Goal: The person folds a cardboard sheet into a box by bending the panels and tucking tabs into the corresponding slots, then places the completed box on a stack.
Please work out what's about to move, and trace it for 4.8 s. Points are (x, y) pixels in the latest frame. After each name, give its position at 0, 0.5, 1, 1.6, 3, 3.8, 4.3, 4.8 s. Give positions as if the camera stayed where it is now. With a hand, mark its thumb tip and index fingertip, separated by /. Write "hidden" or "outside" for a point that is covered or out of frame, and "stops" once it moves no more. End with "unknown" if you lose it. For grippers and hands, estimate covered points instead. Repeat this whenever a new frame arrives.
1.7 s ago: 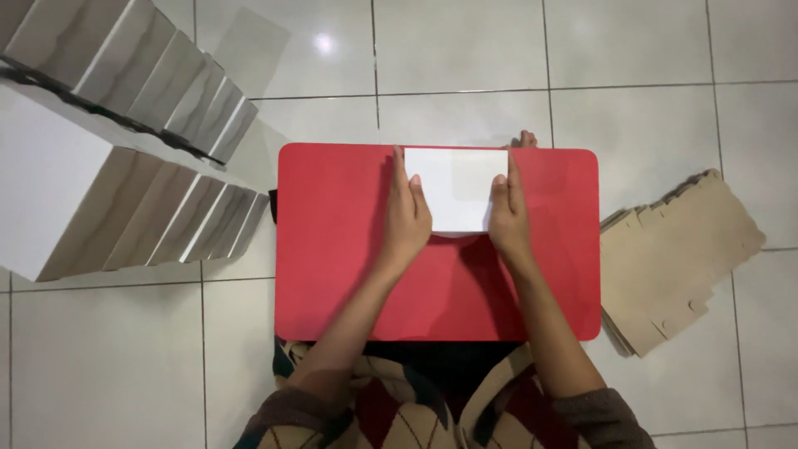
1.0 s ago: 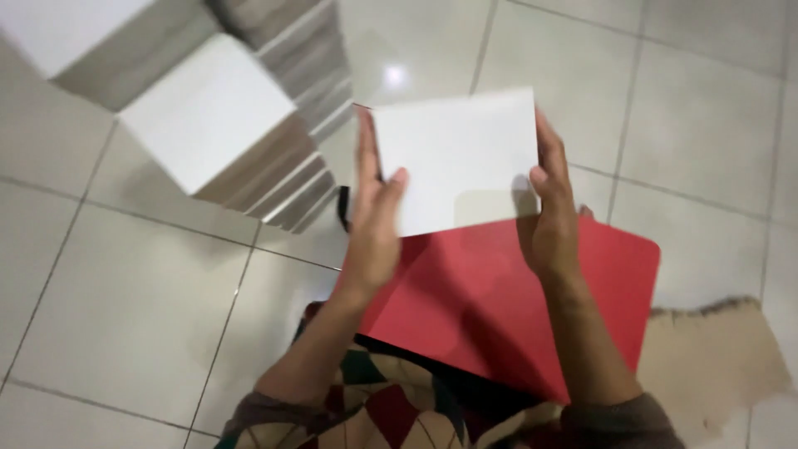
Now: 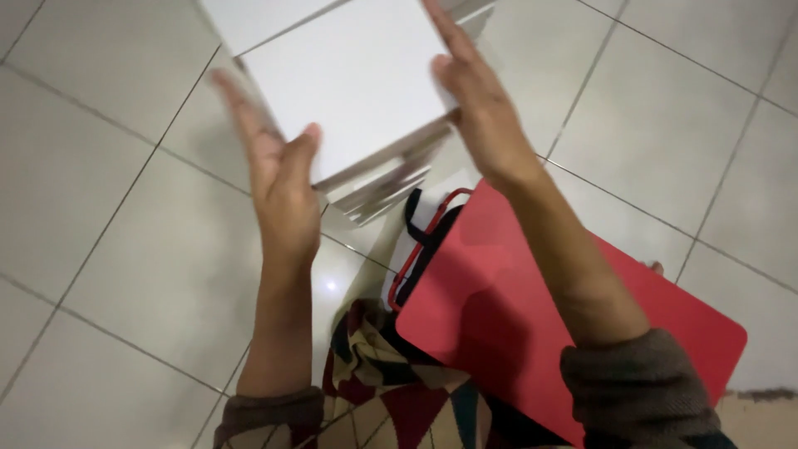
assembled white cardboard box: (349, 87) (347, 180) stops
brown and white cardboard box blank: (761, 424) (761, 424) (761, 424) outside (797, 308) (663, 296) (649, 280) (608, 282)
left hand: (312, 132)/(221, 83) (622, 295)/(601, 240) (699, 345)/(713, 311) (730, 393)/(778, 383) (746, 338)/(764, 336) (570, 338)/(587, 303) (572, 329)/(579, 292) (572, 375)/(574, 351)
right hand: (445, 58)/outside (604, 278)/(618, 241) outside (743, 416)/(771, 387) outside (627, 333)/(651, 319) (634, 324)/(653, 317) (683, 330)/(642, 298)

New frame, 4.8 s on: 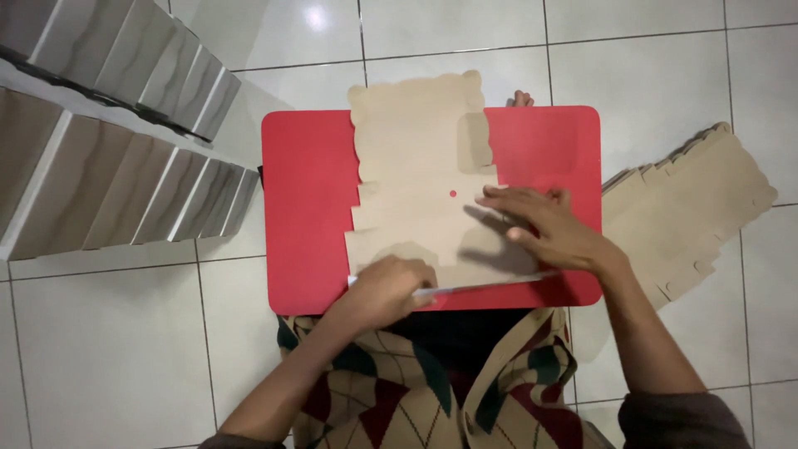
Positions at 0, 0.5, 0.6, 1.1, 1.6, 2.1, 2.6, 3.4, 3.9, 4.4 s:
brown and white cardboard box blank: (430, 200) (432, 231) (434, 225) (433, 219) (432, 218) (434, 217) (430, 233) (431, 237) (421, 154) (423, 183)
left hand: (429, 307)/(433, 281) (423, 231)/(415, 194) (423, 208)/(418, 165) (439, 219)/(438, 179) (422, 212)/(418, 173) (402, 192)/(408, 138) (436, 220)/(435, 182) (371, 229)/(342, 194) (353, 201)/(350, 202) (360, 271)/(379, 268)
right hand: (506, 234)/(482, 206) (509, 236)/(511, 230) (503, 227)/(513, 231) (448, 234)/(454, 197) (451, 217)/(451, 180) (472, 198)/(478, 129) (438, 212)/(436, 179) (508, 218)/(534, 186) (556, 176)/(579, 167) (584, 230)/(551, 188)

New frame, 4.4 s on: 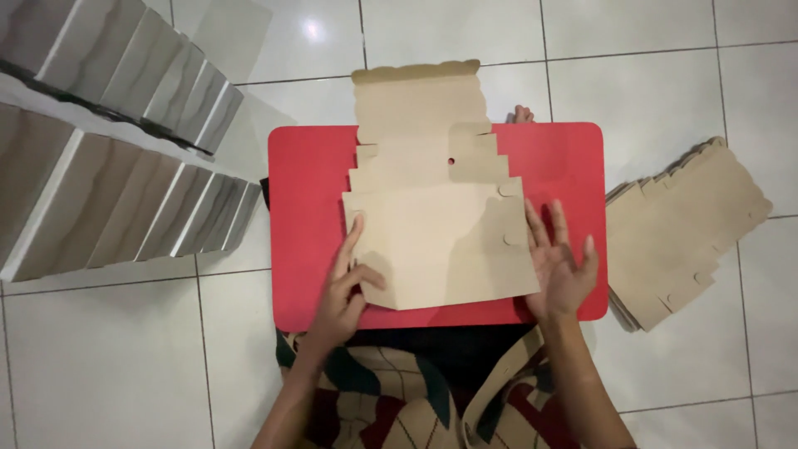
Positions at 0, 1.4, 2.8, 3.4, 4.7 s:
left hand: (367, 288)/(386, 284) (399, 187)/(379, 149) (497, 301)/(484, 266) (404, 247)/(385, 204) (367, 308)/(362, 237)
right hand: (591, 245)/(556, 202) (485, 175)/(470, 144) (504, 238)/(505, 237) (507, 240)/(509, 248) (519, 255)/(533, 230)

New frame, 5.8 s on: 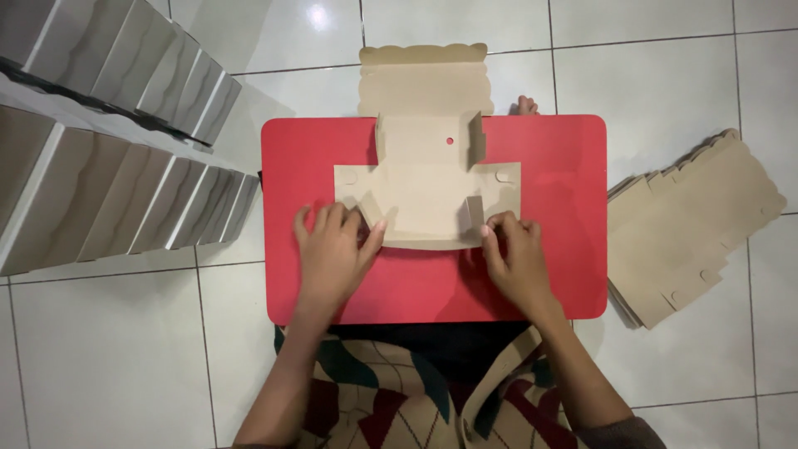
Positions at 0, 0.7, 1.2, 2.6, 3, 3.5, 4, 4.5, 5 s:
brown and white cardboard box blank: (428, 172) (428, 170) (427, 174) (431, 160) (429, 159) (424, 162) (417, 172) (412, 171) (394, 171)
left hand: (386, 230)/(360, 227) (390, 237)/(356, 199) (324, 218)/(318, 188) (456, 249)/(462, 235) (486, 246)/(490, 212) (460, 232)/(462, 189) (456, 217)/(458, 195) (461, 205)/(459, 195) (458, 206)/(450, 196)
right hand: (484, 231)/(488, 232) (485, 226)/(489, 243) (544, 216)/(535, 234) (492, 159)/(493, 126) (478, 176)/(478, 142) (471, 192)/(472, 177) (481, 207)/(473, 195) (500, 211)/(501, 208) (472, 205)/(471, 206)

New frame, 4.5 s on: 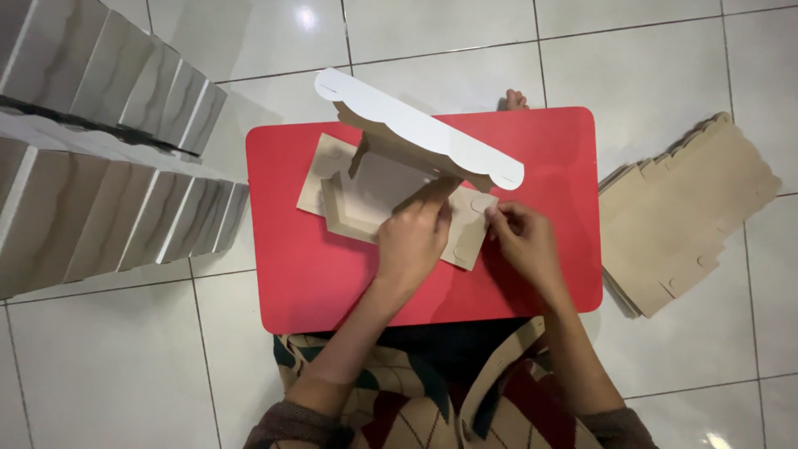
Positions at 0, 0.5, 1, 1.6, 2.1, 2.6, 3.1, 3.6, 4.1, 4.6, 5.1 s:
brown and white cardboard box blank: (401, 175) (383, 175) (381, 188) (387, 188) (384, 190) (388, 179) (390, 176) (392, 176) (398, 176) stops
left hand: (452, 206)/(449, 197) (448, 208)/(440, 198) (450, 222)/(436, 222) (425, 253)/(424, 232) (415, 270)/(403, 254) (408, 255)/(403, 245) (404, 252)/(406, 248) (409, 254)/(406, 253) (415, 254)/(405, 250) (419, 252)/(410, 247) (413, 252)/(410, 240)
right hand: (492, 211)/(493, 207) (463, 206)/(463, 207) (454, 206)/(460, 203) (445, 244)/(452, 240) (434, 255)/(437, 251) (435, 245)/(435, 246) (438, 244)/(440, 245) (430, 242)/(431, 247) (433, 253)/(432, 251) stops

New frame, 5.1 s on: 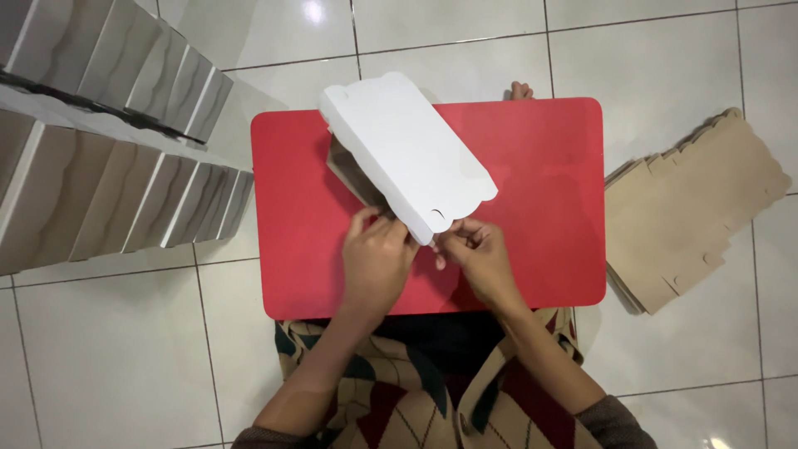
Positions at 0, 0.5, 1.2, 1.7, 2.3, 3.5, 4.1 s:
brown and white cardboard box blank: (404, 160) (403, 157) (402, 157) (393, 150) (395, 148) (392, 132) (400, 131)
left hand: (414, 240)/(411, 228) (423, 237)/(415, 224) (408, 236)/(408, 231) (428, 226)/(418, 227) (416, 208)/(405, 213) (412, 192)/(408, 191) (415, 186)/(416, 179)
right hand: (437, 239)/(437, 236) (433, 227)/(435, 228) (432, 227)/(430, 226) (440, 212)/(442, 213) (439, 219)/(443, 217) (441, 206)/(446, 204) (444, 203)/(448, 200)

